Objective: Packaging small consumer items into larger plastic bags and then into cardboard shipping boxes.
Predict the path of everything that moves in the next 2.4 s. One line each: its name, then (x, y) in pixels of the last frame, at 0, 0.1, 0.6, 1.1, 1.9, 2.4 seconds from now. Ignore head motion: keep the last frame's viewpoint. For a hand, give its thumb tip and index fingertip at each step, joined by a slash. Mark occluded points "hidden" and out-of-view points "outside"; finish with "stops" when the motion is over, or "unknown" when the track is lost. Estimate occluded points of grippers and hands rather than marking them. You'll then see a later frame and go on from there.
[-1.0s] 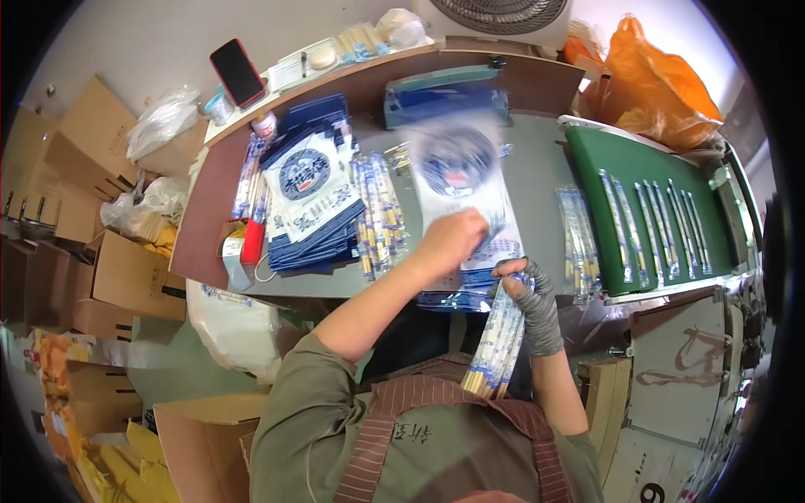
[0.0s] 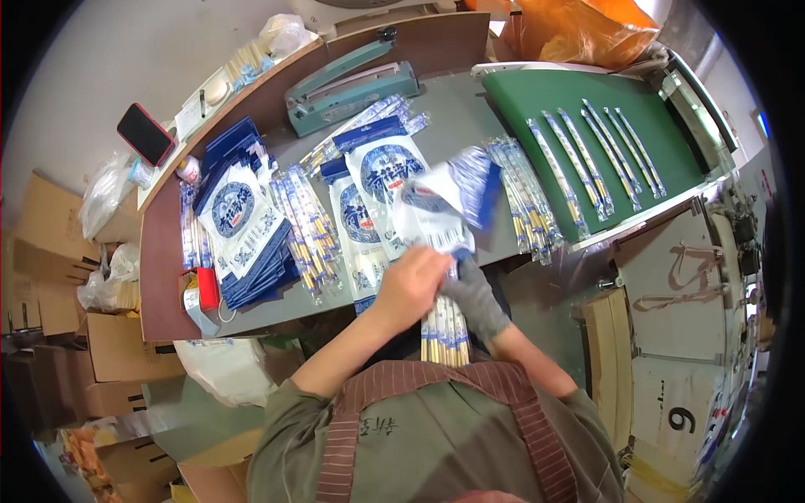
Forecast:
blue and white printed plastic bag: (440, 207) (444, 255) (424, 152) (393, 115) (409, 187) (348, 298)
bundle of wrapped chopsticks: (444, 321) (446, 340) hidden hidden hidden hidden
left hand: (440, 268)/(445, 259) (441, 331)/(448, 322) (408, 103)/(405, 97) (350, 58)/(344, 32) (407, 262)/(401, 231) (313, 323)/(310, 282)
right hand: (433, 283)/(442, 260) (447, 359)/(451, 325) (470, 157)/(472, 124) (382, 32)/(379, 36) (415, 187)/(419, 184) (389, 260)/(372, 232)

